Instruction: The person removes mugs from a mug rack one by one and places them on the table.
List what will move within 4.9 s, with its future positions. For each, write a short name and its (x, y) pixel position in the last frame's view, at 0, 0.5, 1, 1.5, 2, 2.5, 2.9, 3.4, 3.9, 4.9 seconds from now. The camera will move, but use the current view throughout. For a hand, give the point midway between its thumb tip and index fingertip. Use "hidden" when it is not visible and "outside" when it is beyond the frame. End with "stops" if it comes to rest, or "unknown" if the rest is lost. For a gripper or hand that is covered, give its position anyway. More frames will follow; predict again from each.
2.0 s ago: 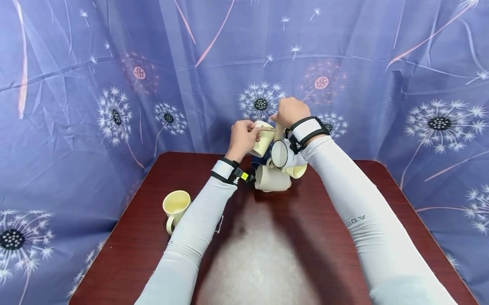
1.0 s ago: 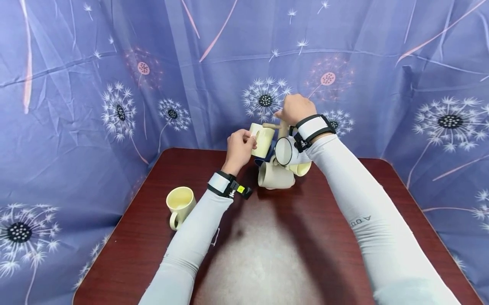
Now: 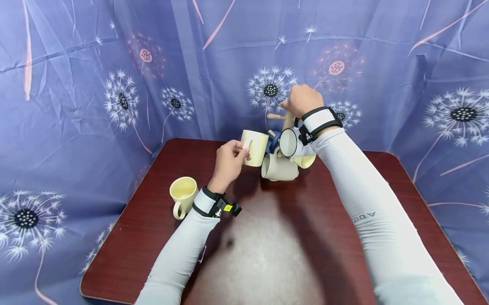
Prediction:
pale yellow mug: (254, 147) (249, 153) (245, 159) (242, 167) (238, 173) (233, 180) (230, 184) (227, 187) (225, 189) (222, 194)
left hand: (250, 149) (246, 156) (242, 164) (239, 172) (236, 179) (231, 187) (227, 191) (223, 196) (221, 202) (222, 217)

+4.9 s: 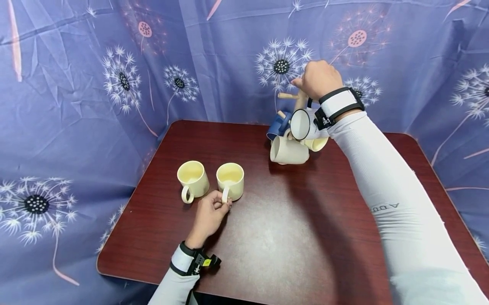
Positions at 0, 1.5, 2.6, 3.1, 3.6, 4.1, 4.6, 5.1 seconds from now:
white ribbed mug with black handle: (307, 125) (307, 125) (286, 123) (280, 117) (278, 113) stops
left hand: (231, 204) (230, 199) (226, 199) (226, 199) (225, 200) (223, 196) (240, 155) (266, 118)

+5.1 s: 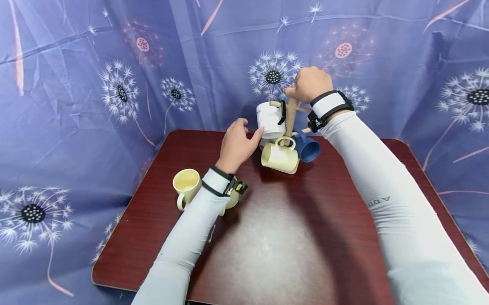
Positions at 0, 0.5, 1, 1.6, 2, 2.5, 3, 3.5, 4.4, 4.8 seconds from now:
left hand: (257, 125) (276, 117) (285, 113) (285, 108) (283, 108) (284, 107) (283, 107) (281, 107) (278, 105) (277, 104)

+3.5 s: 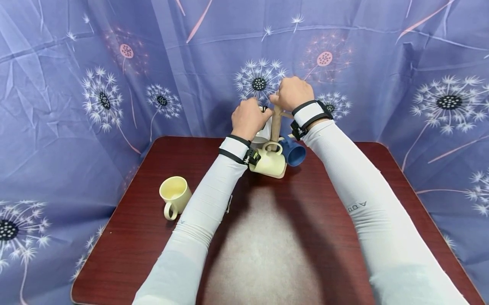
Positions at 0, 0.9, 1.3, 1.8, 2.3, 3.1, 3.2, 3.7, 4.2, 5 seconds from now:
white ribbed mug with black handle: (263, 127) (260, 127) (260, 127) (259, 128) (257, 127) (255, 121) (254, 121) (250, 123) (243, 124) (244, 141)
left hand: (267, 112) (264, 110) (263, 110) (260, 109) (258, 110) (260, 112) (259, 112) (257, 117) (251, 122) (253, 141)

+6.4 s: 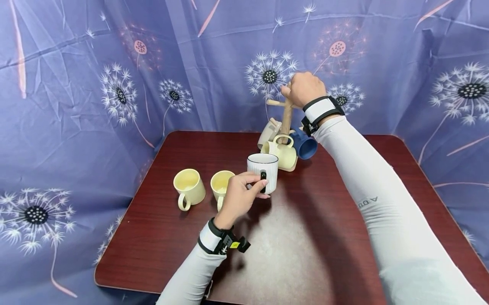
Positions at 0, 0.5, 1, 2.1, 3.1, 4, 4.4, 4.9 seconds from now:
white ribbed mug with black handle: (263, 172) (261, 178) (262, 185) (262, 190) stops
left hand: (271, 183) (271, 191) (270, 198) (267, 215) (265, 222) (264, 223) (263, 221) (263, 207)

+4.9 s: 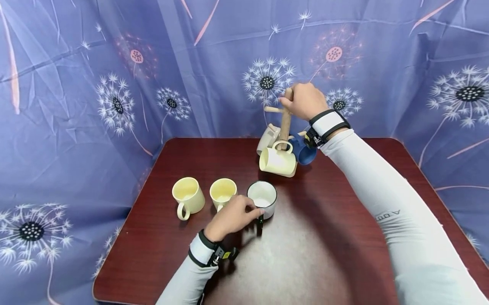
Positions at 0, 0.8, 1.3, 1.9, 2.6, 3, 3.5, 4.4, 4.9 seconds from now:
left hand: (263, 215) (277, 141) (297, 95) stops
right hand: (288, 102) (299, 117) (298, 135) (291, 146) (284, 144) (280, 144) (278, 147) stops

